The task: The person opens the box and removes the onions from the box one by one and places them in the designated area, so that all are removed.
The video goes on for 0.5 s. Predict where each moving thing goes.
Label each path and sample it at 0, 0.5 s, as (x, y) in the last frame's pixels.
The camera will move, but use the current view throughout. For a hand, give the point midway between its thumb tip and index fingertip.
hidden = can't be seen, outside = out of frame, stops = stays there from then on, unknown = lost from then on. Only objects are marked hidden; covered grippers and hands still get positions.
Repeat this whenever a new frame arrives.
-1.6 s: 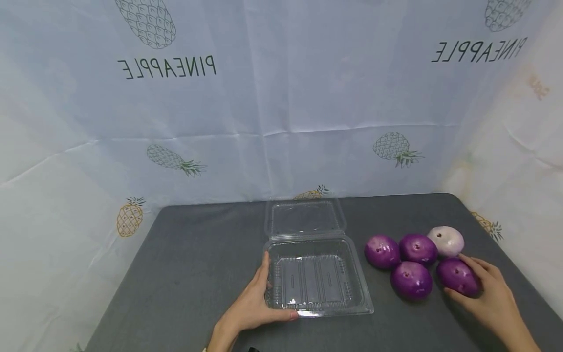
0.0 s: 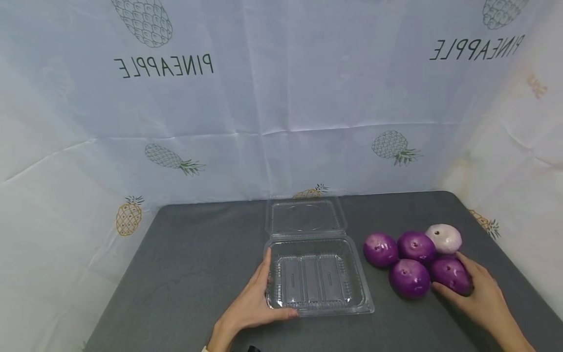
left hand: (280, 280) (262, 255)
right hand: (451, 269) (428, 256)

